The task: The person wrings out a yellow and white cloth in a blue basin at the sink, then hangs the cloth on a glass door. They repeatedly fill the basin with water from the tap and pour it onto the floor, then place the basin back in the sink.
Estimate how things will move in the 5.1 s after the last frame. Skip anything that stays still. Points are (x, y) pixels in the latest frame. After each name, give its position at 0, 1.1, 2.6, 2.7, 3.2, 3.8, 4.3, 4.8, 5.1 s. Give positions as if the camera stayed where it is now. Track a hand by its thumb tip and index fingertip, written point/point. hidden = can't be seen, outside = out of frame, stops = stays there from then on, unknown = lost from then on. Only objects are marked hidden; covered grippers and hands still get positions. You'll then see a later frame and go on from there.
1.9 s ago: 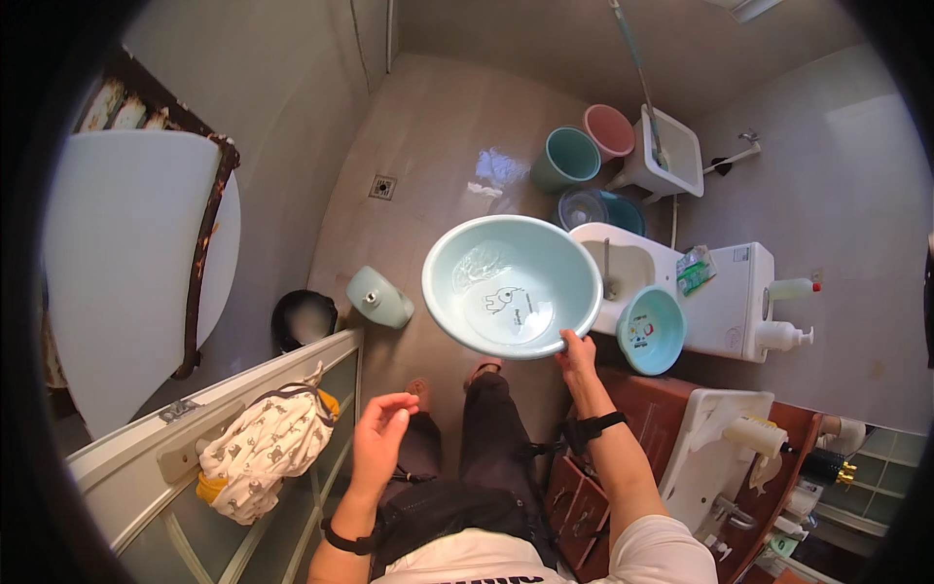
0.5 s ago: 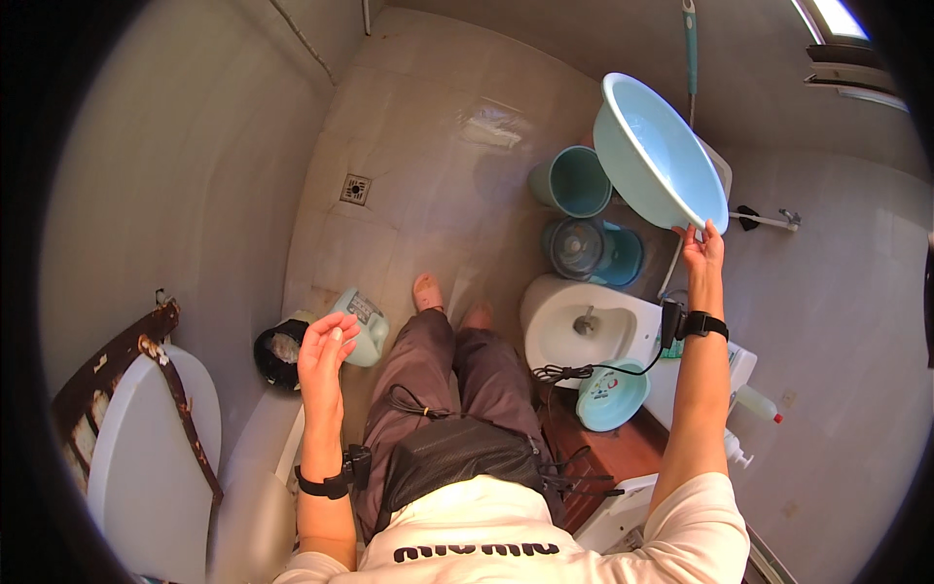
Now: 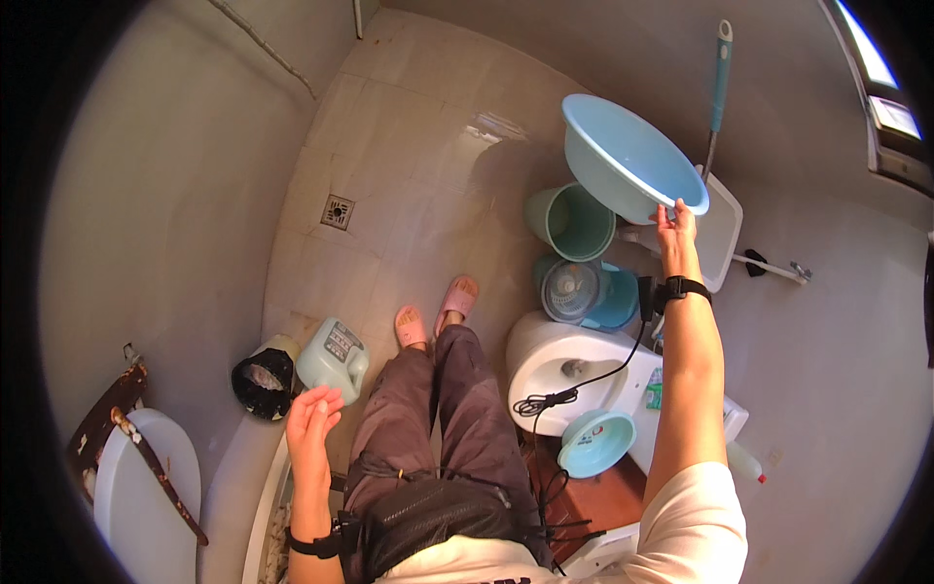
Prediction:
large light blue basin: (632, 158) (550, 108) (561, 337) (565, 364) (599, 433) (601, 430) (632, 312) (662, 316) (662, 316)
left hand: (321, 402)/(325, 390) (373, 386)/(376, 380) (350, 406)/(357, 376) (387, 415)/(393, 384) (548, 466)/(549, 433) (490, 482)/(497, 449) (378, 487)/(375, 456) (301, 474)/(303, 441) (253, 449)/(260, 412)
right hand: (679, 196)/(678, 200) (564, 121)/(574, 123) (596, 430)/(589, 420) (594, 455)/(588, 446) (584, 510)/(580, 503) (584, 495)/(580, 488) (666, 366)/(660, 363) (621, 415)/(615, 411) (591, 457)/(586, 452)

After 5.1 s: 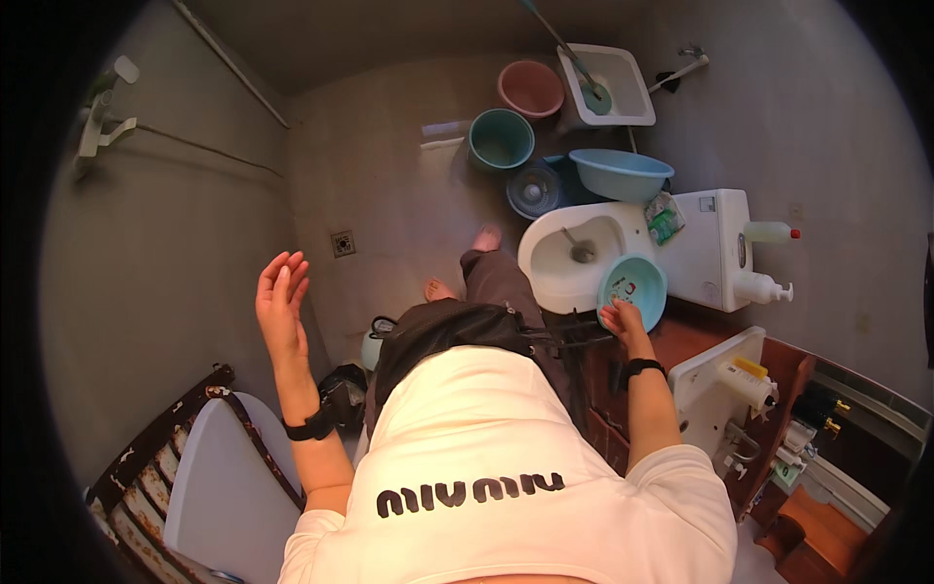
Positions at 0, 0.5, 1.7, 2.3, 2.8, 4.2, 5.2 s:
mop with teal handle: (562, 44) (562, 44) (562, 44) (562, 44) (562, 44) (562, 44) (587, 28)
left hand: (282, 269)/(286, 254) (269, 279)/(271, 264) (304, 246)/(309, 233) (379, 241)/(382, 228) (404, 319)/(401, 303) outside (550, 5)/(555, 6)
right hand: (615, 300)/(612, 300) (620, 292)/(617, 292) (578, 343)/(575, 342) (605, 359)/(601, 359) (612, 342)/(608, 342) (657, 101)/(649, 98) (619, 75)/(628, 71)

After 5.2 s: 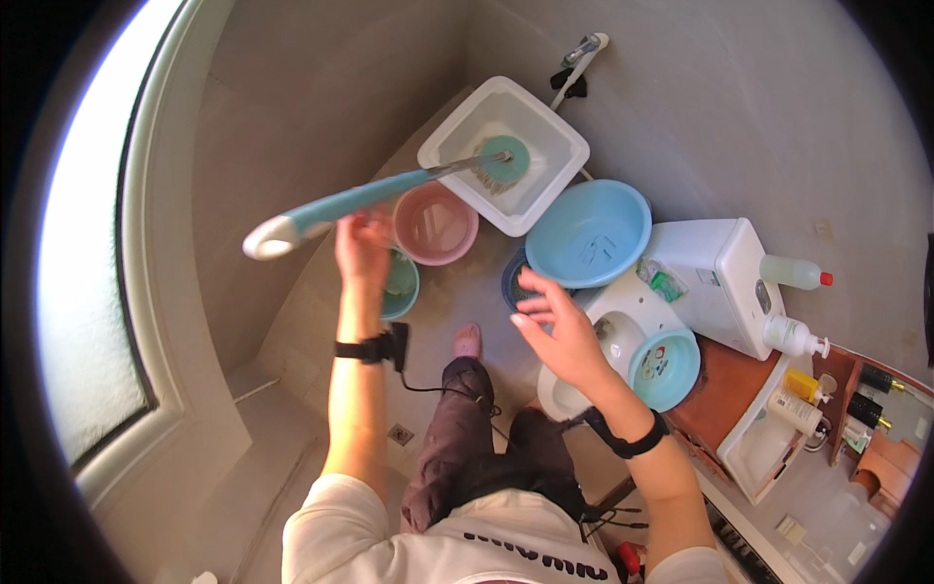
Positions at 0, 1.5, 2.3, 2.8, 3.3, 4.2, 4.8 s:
mop with teal handle: (423, 175) (572, 198) (590, 222) (571, 210) (569, 220) (565, 227) (557, 227)
left hand: (354, 211)/(359, 197) (578, 77)/(554, 58) (617, 87)/(605, 82) (383, 313)/(385, 310) (361, 403)/(365, 398) (364, 401)/(368, 394) (671, 284)/(662, 267)
right hand: (520, 326)/(527, 287) (645, 236)/(650, 225) (627, 249)/(637, 239) (623, 265)/(629, 254) (599, 267)/(604, 254) (590, 274)/(597, 261) (582, 278)/(587, 261)

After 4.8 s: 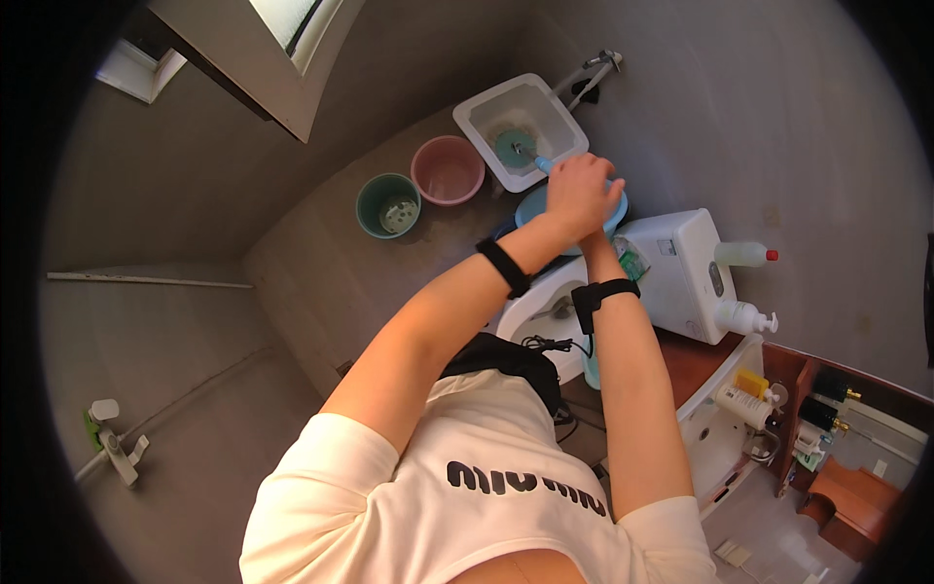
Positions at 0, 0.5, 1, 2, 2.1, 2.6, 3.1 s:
right hand: (553, 186)/(558, 173) (558, 186)/(564, 172) (556, 185)/(562, 171) (555, 185)/(561, 169) (555, 185)/(561, 169) (556, 186)/(563, 169) (634, 186)/(643, 164)

